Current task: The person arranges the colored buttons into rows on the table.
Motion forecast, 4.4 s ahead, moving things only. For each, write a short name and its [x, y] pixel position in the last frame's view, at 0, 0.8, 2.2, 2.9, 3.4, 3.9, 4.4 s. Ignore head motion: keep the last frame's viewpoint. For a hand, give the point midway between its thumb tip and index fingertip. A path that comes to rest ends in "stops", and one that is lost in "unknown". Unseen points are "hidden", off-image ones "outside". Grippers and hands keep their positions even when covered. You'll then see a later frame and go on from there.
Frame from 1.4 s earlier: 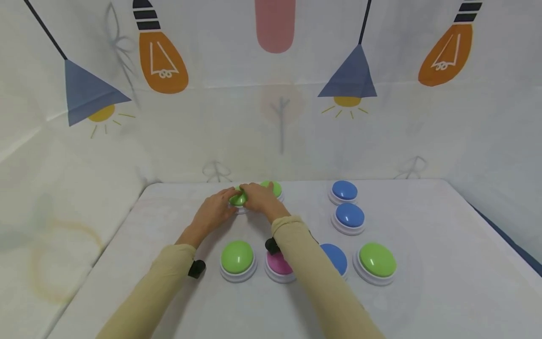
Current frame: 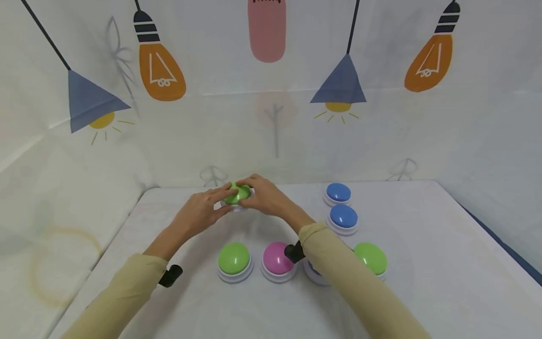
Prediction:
green button with white base: [238, 195] [234, 227] [227, 306] stops
left hand: [233, 203] [228, 241] [227, 329] [224, 331] [224, 324] [235, 289] [250, 241]
right hand: [237, 194] [232, 229] [227, 313] [227, 315] [233, 306] [254, 255] [280, 210]

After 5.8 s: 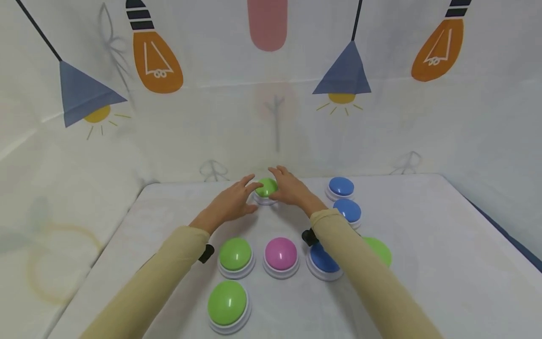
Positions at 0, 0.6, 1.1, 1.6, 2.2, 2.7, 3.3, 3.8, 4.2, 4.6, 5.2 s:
green button with white base: [266, 190] [266, 190] [266, 189] [266, 191] [265, 189] [264, 189] [263, 196] [263, 208] [265, 219] [269, 232] [270, 252]
left hand: [258, 198] [265, 196] [266, 199] [264, 199] [261, 198] [260, 200] [260, 206] [259, 220] [262, 233] [264, 247] [265, 269]
right hand: [269, 183] [268, 187] [266, 189] [265, 191] [264, 190] [263, 191] [262, 197] [261, 208] [264, 220] [266, 232] [269, 253]

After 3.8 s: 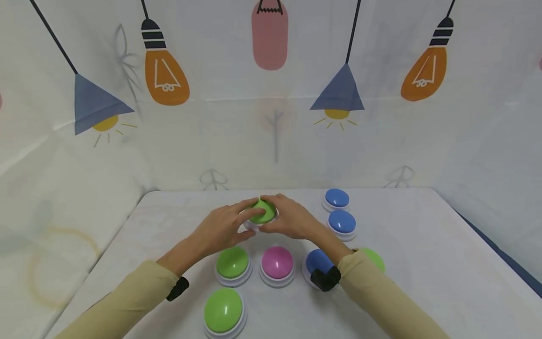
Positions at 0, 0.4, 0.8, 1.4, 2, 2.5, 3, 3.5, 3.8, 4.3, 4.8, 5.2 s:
green button with white base: [263, 214] [265, 225] [268, 236] [269, 255] [272, 284] [276, 305] [275, 313] stops
left hand: [258, 226] [261, 239] [263, 252] [263, 273] [270, 304] [277, 326] [280, 337] [281, 337] [280, 337] outside [274, 328] [281, 311]
right hand: [260, 215] [262, 227] [265, 238] [267, 258] [271, 288] [274, 310] [272, 320] [271, 322] [270, 322] [275, 322] [281, 321] [297, 300]

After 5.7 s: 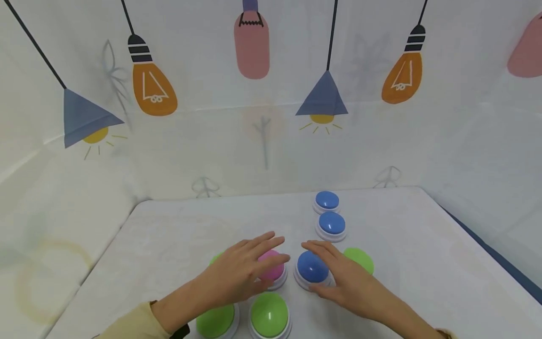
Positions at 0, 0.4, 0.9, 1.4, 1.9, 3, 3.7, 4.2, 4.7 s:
blue button with white base: [331, 225] [331, 225] [331, 225] [332, 224] [332, 224] [329, 222] [323, 223] [321, 230] [316, 239]
left hand: [280, 276] [302, 237] [321, 213] [332, 227] [329, 234] [325, 232] [319, 235] [316, 240] [311, 249]
right hand: [307, 269] [326, 231] [334, 212] [331, 225] [333, 226] [330, 223] [324, 224] [321, 231] [315, 239]

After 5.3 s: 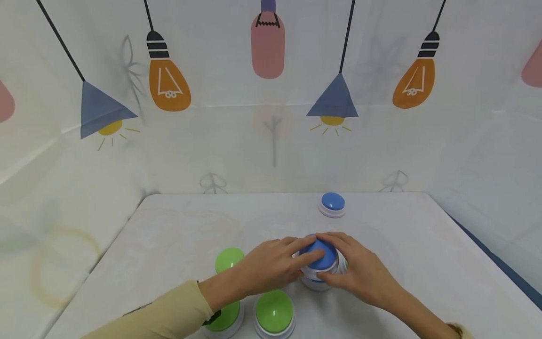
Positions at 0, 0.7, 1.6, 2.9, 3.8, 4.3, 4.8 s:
blue button with white base: [320, 257] [323, 280] [327, 306] [326, 316] stops
left hand: [315, 269] [320, 296] [323, 330] outside [336, 244] [337, 218] [333, 204]
right hand: [319, 258] [322, 283] [326, 310] [325, 320] [341, 228] [344, 204] [342, 201]

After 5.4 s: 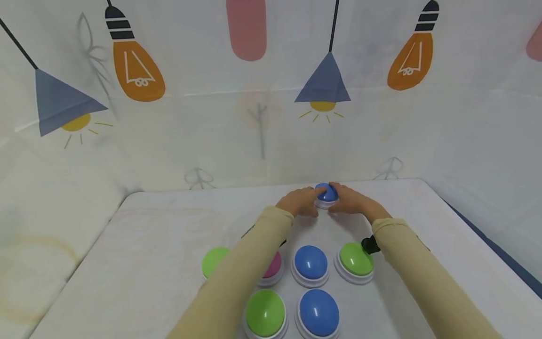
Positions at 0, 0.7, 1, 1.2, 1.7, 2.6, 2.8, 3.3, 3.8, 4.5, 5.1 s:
blue button with white base: [326, 195] [326, 194] [327, 192] [328, 193] [328, 193] [329, 193] [329, 197] [329, 203] [332, 216] [341, 259] [362, 300]
left hand: [324, 202] [324, 203] [325, 202] [325, 202] [326, 203] [328, 201] [326, 202] [328, 208] [334, 223] [348, 266] [365, 310]
right hand: [332, 198] [332, 195] [332, 193] [333, 192] [335, 192] [336, 191] [335, 195] [338, 199] [345, 213] [354, 257] [375, 298]

